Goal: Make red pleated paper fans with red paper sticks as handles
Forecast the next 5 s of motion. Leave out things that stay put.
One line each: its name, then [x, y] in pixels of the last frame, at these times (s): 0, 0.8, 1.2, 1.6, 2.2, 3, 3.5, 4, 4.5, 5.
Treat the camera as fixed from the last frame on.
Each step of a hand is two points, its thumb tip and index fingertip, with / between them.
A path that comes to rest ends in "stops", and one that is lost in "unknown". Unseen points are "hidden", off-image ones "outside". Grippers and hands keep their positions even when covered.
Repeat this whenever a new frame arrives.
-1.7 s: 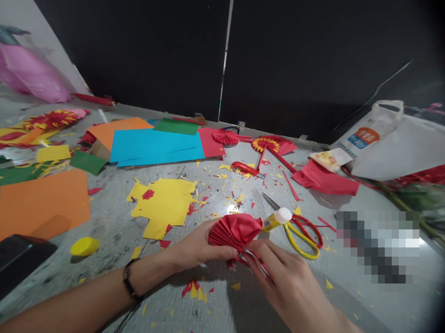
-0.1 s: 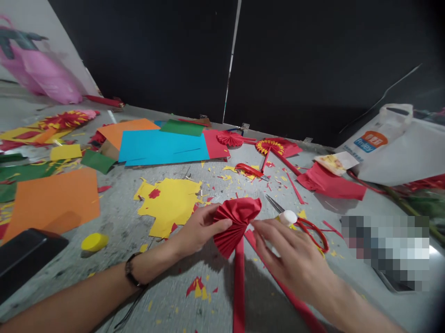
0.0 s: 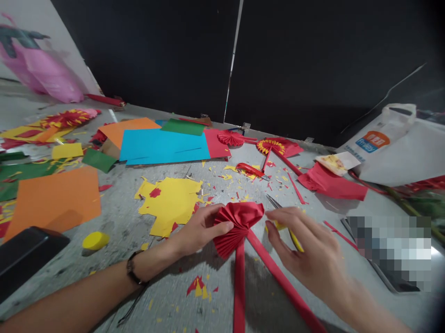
red pleated paper fan: [238, 225] [240, 246] [238, 246] [234, 260] [233, 255] [231, 251] [238, 248] [247, 249] [247, 222] [237, 218]
red paper stick: [239, 287] [238, 303] stops
left hand: [236, 223]/[236, 217] [241, 242]/[236, 242] [240, 244]/[236, 241] [245, 259]/[241, 254] [244, 251]/[234, 250] [240, 243]/[238, 241] [240, 246]/[240, 226] [242, 240]/[239, 222] [239, 236]/[232, 210] [235, 241]/[233, 227]
right hand: [267, 229]/[258, 222] [254, 242]/[251, 246] [252, 237]/[245, 234] [243, 239]/[242, 236] [249, 237]/[245, 228] [258, 237]/[253, 215] [260, 237]/[258, 218] [268, 262]/[265, 249] [268, 230]/[271, 241] [275, 260]/[275, 242]

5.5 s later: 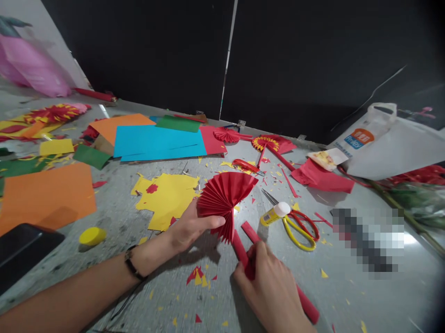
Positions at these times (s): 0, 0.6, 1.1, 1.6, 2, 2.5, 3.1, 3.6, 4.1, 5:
red pleated paper fan: [226, 201] [226, 205] [229, 206] [227, 205] [225, 203] [225, 207] [225, 212] [229, 221] [229, 232] [218, 268]
red paper stick: [243, 259] [268, 251] [259, 248] [254, 252] [241, 260] [239, 270] [226, 273] [178, 286] [175, 278] [157, 303]
red paper stick: [278, 269] [278, 269] [278, 269] [278, 269] [278, 269] [267, 257] [291, 250] [300, 226] [292, 228] [260, 221]
left hand: [228, 220]/[229, 208] [231, 222]/[229, 211] [235, 231]/[230, 216] [236, 231]/[232, 219] [236, 230]/[237, 211] [234, 230]/[235, 210] [226, 205]/[226, 202] [232, 222]/[232, 202] [235, 235]/[236, 216] [245, 258]/[236, 250]
right hand: [245, 262]/[248, 262] [264, 248]/[256, 232] [253, 241]/[244, 227] [247, 245]/[242, 222] [237, 250]/[234, 220] [264, 252]/[262, 240] [296, 257]/[282, 249] [283, 234]/[269, 229] [278, 237]/[269, 225] [255, 241]/[245, 237]

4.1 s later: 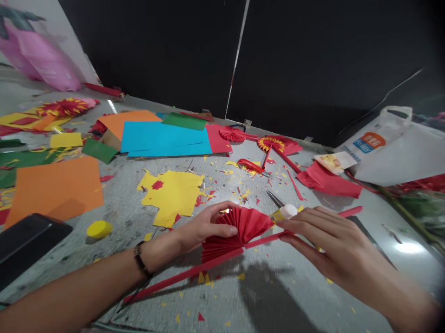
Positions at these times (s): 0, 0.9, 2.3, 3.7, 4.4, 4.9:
red pleated paper fan: [235, 231] [223, 267] [216, 264] [238, 219] [246, 226] [248, 225]
red paper stick: [185, 275] [169, 302] [170, 300] [262, 283] [268, 289] [274, 300]
red paper stick: [302, 230] [269, 222] [249, 212] [210, 183] [180, 229] [182, 247]
left hand: [241, 234]/[241, 215] [251, 258]/[242, 250] [244, 236]/[238, 234] [244, 223]/[237, 229] [242, 242]/[253, 248] [241, 246]/[249, 246]
right hand: [285, 239]/[276, 226] [261, 242]/[251, 237] [249, 252]/[249, 236] [248, 225]/[248, 232] [251, 245]/[248, 226] [251, 243]/[244, 236]

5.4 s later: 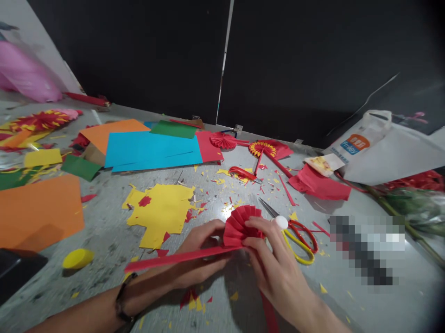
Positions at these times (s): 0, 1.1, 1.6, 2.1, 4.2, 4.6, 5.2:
red pleated paper fan: [243, 228] [233, 237] [239, 283] outside [225, 258] [226, 255] [228, 255]
red paper stick: [268, 310] [274, 256] hidden hidden [277, 281] [271, 272] [270, 273]
red paper stick: [184, 257] [171, 285] hidden hidden [266, 265] [259, 257] [259, 258]
left hand: [234, 254]/[237, 238] [228, 283]/[232, 282] outside/[252, 291] outside/[295, 325] [236, 273]/[220, 278] [234, 268]/[225, 272] [238, 268]/[228, 272]
right hand: [254, 248]/[242, 248] [269, 268]/[262, 238] [280, 302]/[279, 313] outside unknown

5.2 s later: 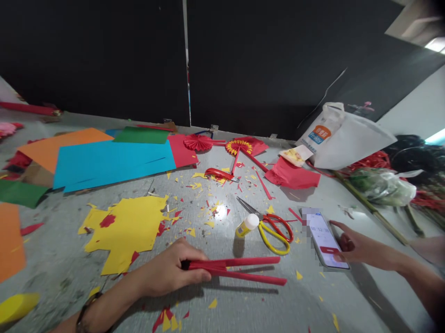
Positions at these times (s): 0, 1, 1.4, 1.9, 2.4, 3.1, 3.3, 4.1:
red pleated paper fan: [205, 266] [201, 264] [202, 264] [202, 265] [211, 290] [214, 317] [220, 320] [214, 301]
red paper stick: [247, 277] [242, 278] [241, 275] [241, 279] [246, 296] hidden hidden [244, 301]
red paper stick: [236, 263] [232, 263] [231, 261] [232, 264] [239, 281] [294, 312] [301, 310] [244, 295]
left hand: [214, 279]/[206, 284] [207, 273]/[195, 281] [210, 273]/[196, 283] [210, 275]/[197, 282] [219, 305]/[208, 311] outside/[206, 324] outside [215, 319]/[202, 315]
right hand: [332, 252]/[323, 225] [367, 237]/[355, 250] [352, 240]/[336, 230] [346, 234]/[345, 224] [252, 320]/[245, 290] [212, 323]/[228, 314] [224, 325]/[238, 322] [265, 300]/[276, 313]

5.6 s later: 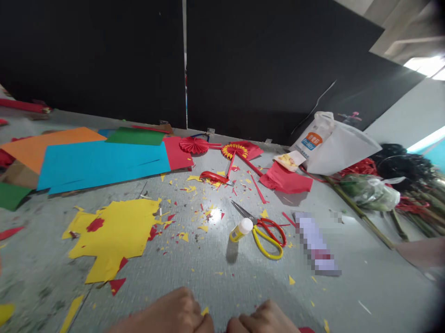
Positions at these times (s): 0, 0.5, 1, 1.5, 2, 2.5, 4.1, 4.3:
red pleated paper fan: hidden outside [218, 291] [211, 273] [211, 276] [212, 265] [234, 327] [240, 332]
red paper stick: hidden outside [241, 296] [235, 292] [225, 324] [170, 328] outside outside
red paper stick: hidden [246, 328] [241, 290] [235, 282] [222, 288] [241, 273] [288, 291] [284, 297]

